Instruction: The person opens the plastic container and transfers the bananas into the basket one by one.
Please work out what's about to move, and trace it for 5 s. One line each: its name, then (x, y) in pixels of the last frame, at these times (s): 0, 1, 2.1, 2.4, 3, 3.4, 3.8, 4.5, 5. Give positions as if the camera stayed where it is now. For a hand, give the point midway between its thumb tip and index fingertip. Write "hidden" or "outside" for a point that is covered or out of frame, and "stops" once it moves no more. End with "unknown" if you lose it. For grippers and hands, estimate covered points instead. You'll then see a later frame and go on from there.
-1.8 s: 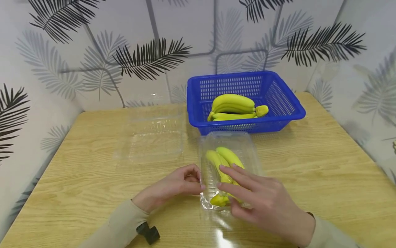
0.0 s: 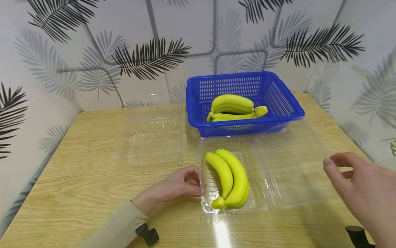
bunch of two yellow bananas: (230, 176) (230, 176) (230, 176) (230, 176) (223, 170) (224, 169) (226, 167) (227, 163) (231, 154)
left hand: (203, 182) (200, 175) stops
right hand: (318, 158) (289, 163) (263, 152) (239, 154) (216, 159) (218, 156) (220, 155) (221, 151) (224, 142)

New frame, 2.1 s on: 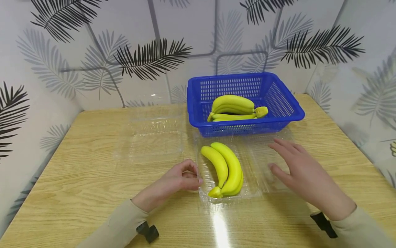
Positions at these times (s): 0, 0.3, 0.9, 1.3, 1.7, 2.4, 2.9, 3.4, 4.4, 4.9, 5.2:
bunch of two yellow bananas: (225, 168) (225, 168) (225, 168) (226, 167) (228, 166) (229, 161) (234, 151) (239, 113) (231, 102) (232, 108) (233, 109)
right hand: (264, 152) (240, 154) (217, 158) (219, 156) (220, 155) (222, 151) (225, 142) (236, 112) (223, 102) (226, 108) (228, 110)

